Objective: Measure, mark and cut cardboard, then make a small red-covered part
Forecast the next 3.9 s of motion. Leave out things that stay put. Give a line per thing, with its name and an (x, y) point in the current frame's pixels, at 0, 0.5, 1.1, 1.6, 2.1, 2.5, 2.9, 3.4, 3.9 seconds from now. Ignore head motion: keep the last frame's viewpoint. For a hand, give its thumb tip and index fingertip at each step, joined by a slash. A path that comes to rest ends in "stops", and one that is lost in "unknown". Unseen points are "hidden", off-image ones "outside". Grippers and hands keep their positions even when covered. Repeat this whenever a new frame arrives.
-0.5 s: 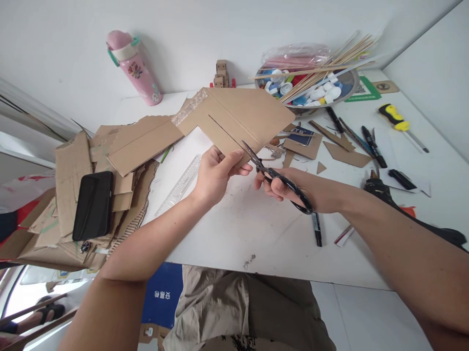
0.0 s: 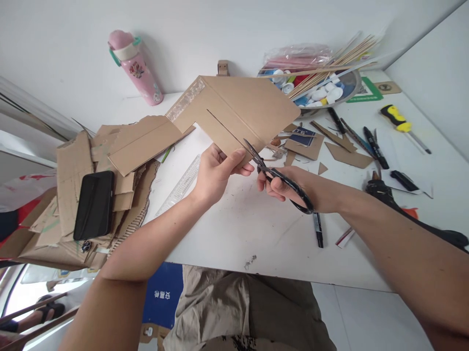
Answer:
large brown cardboard sheet with tape: (240, 110) (236, 102) (237, 105) (236, 102) (239, 99) (235, 106) (248, 117) (246, 114) (243, 119)
left hand: (250, 147)/(237, 151) (253, 144)/(235, 152) (251, 134)/(237, 165) (253, 133)/(238, 169) (258, 135)/(241, 168) (240, 124)/(233, 160) (255, 134)/(242, 177) (253, 133)/(239, 176) (236, 120)/(236, 163)
right hand: (265, 183)/(272, 191) (259, 180)/(279, 190) (266, 178)/(277, 195) (256, 182)/(283, 193) (264, 178)/(284, 194) (255, 179)/(281, 193) (267, 177)/(276, 200) (265, 181)/(278, 200) (260, 182)/(283, 195)

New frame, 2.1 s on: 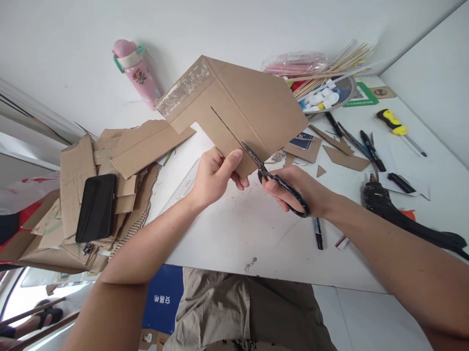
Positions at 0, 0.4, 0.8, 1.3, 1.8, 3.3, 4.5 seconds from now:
large brown cardboard sheet with tape: (239, 105) (235, 112) (247, 122) (246, 120) (243, 124) (243, 134) (245, 135)
left hand: (257, 140)/(241, 171) (239, 129)/(233, 163) (254, 139)/(242, 180) (252, 138)/(239, 178) (235, 125)/(236, 166) (244, 132)/(227, 182) (248, 134)/(228, 185)
right hand: (263, 181)/(283, 196) (254, 182)/(281, 196) (266, 180)/(275, 202) (264, 183)/(277, 202) (259, 184)/(282, 197) (262, 180)/(269, 195) (260, 179)/(262, 192)

